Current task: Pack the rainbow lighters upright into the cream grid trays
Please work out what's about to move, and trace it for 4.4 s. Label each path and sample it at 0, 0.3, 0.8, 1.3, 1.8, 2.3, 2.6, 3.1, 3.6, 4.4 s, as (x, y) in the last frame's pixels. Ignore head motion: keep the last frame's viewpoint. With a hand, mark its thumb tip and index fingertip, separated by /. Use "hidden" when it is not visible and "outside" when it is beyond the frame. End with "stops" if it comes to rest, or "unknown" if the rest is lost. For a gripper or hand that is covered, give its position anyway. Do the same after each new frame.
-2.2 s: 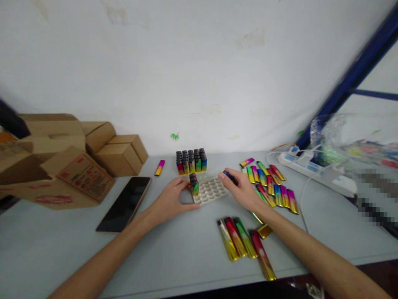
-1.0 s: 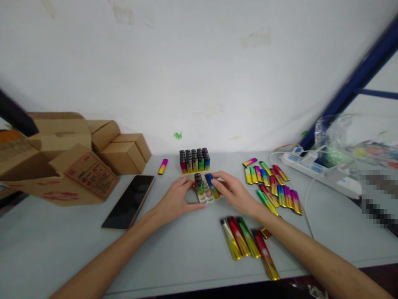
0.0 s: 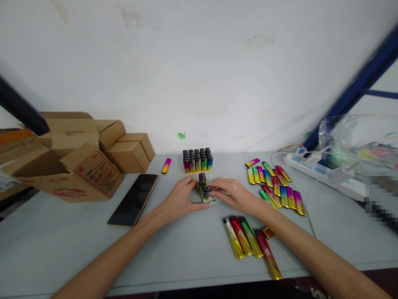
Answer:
blue and gold lighter: (264, 212) (264, 212) (264, 212) (264, 212) (264, 212) (264, 212) (252, 200) (243, 165) (255, 168) (223, 184)
right hand: (210, 195)/(204, 189) (208, 196)/(207, 192) (208, 195)/(202, 186) (209, 198)/(202, 187) (211, 199)/(202, 183) (249, 196)/(256, 193) (246, 205)/(249, 201) (237, 169)/(235, 168) (240, 164)/(250, 175) (220, 184)/(215, 181)

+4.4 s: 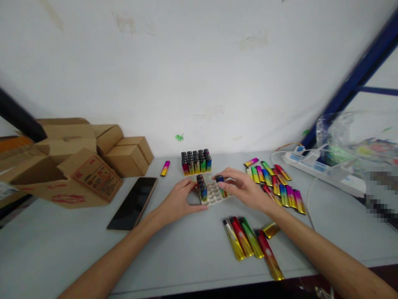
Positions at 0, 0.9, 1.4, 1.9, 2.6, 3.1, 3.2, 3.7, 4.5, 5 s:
blue and gold lighter: (221, 185) (204, 195) stops
gold lighter: (249, 173) (249, 173) (246, 168) (246, 183) (234, 176) (240, 168) (241, 168) (225, 173) (211, 187) (205, 181)
left hand: (207, 207)/(201, 190) (206, 205)/(200, 192) (205, 205)/(198, 191) (205, 205)/(199, 191) (204, 206)/(199, 190) (204, 205)/(200, 189) (204, 206)/(200, 190) (205, 208)/(199, 193) (206, 216)/(204, 195) (203, 208)/(195, 195)
right hand: (218, 185)/(214, 182) (204, 201)/(203, 190) (242, 169)/(242, 165) (239, 180)/(241, 176) (226, 172)/(226, 174) (232, 170)/(241, 178) (232, 169)/(242, 177) (222, 177)/(221, 180) (208, 189)/(206, 188) (252, 167)/(253, 165)

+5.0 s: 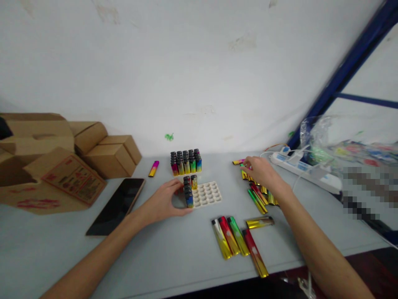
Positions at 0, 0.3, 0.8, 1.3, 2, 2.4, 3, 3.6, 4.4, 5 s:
green and gold lighter: (244, 167) (236, 170) (221, 168) (225, 175) (216, 176) (202, 187) (197, 187) (195, 184) stops
silver and gold lighter: (221, 238) (221, 238) (221, 238) (221, 238) (221, 238) (221, 238) (221, 238) (219, 235) (204, 209) (225, 172)
right hand: (242, 167)/(243, 165) (238, 172)/(236, 166) (217, 172)/(221, 176) (221, 167)/(227, 182) (213, 170)/(210, 178) (203, 187)/(203, 181) (199, 190)/(203, 190) (217, 244)/(214, 220) (205, 214)/(206, 210) (217, 168)/(226, 184)

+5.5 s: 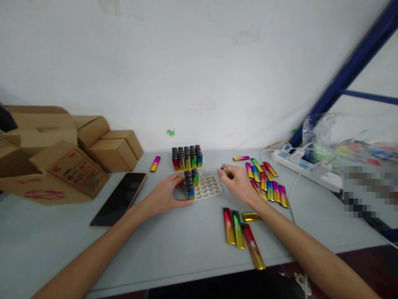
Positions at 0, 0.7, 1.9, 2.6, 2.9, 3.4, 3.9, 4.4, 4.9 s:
silver and gold lighter: (226, 170) (226, 171) (204, 184) (199, 185) stops
red and gold lighter: (229, 227) (229, 227) (229, 227) (229, 227) (224, 221) (214, 192) (222, 166) (231, 170) (229, 170)
right hand: (217, 171)/(228, 180) (215, 169)/(227, 180) (202, 188)/(200, 183) (217, 207)/(224, 198) (216, 219)/(234, 213) (211, 188)/(211, 187) (218, 166)/(214, 166) (221, 167)/(230, 178) (217, 167)/(227, 179)

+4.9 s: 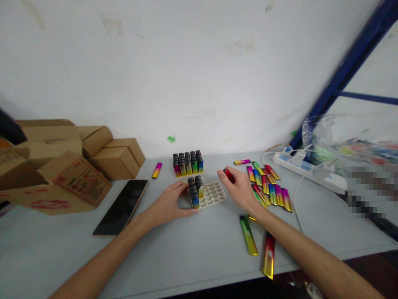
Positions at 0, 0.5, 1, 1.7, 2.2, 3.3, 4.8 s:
red and gold lighter: (229, 175) (226, 176) (210, 190) (202, 197) stops
green and gold lighter: (249, 235) (249, 235) (249, 235) (249, 235) (249, 235) (246, 231) (222, 175)
right hand: (218, 172)/(229, 184) (214, 173)/(223, 183) (205, 187)/(204, 184) (201, 195)/(200, 190) (203, 202)/(199, 187) (242, 224)/(236, 213) (211, 174)/(223, 183)

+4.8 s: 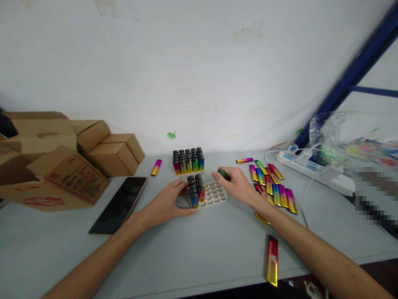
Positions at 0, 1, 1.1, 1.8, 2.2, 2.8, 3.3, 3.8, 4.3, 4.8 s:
green and gold lighter: (225, 174) (211, 187) (208, 191) (202, 198) stops
red and gold lighter: (272, 260) (272, 260) (272, 260) (272, 260) (272, 260) (268, 253) (235, 173) (232, 179) (241, 171) (236, 176)
right hand: (212, 173)/(225, 182) (206, 186)/(204, 183) (204, 191)/(203, 184) (203, 203)/(205, 193) (227, 201)/(224, 193) (272, 256)/(260, 254) (236, 179)/(231, 173) (231, 167)/(228, 172) (228, 166)/(235, 178) (225, 173)/(235, 184)

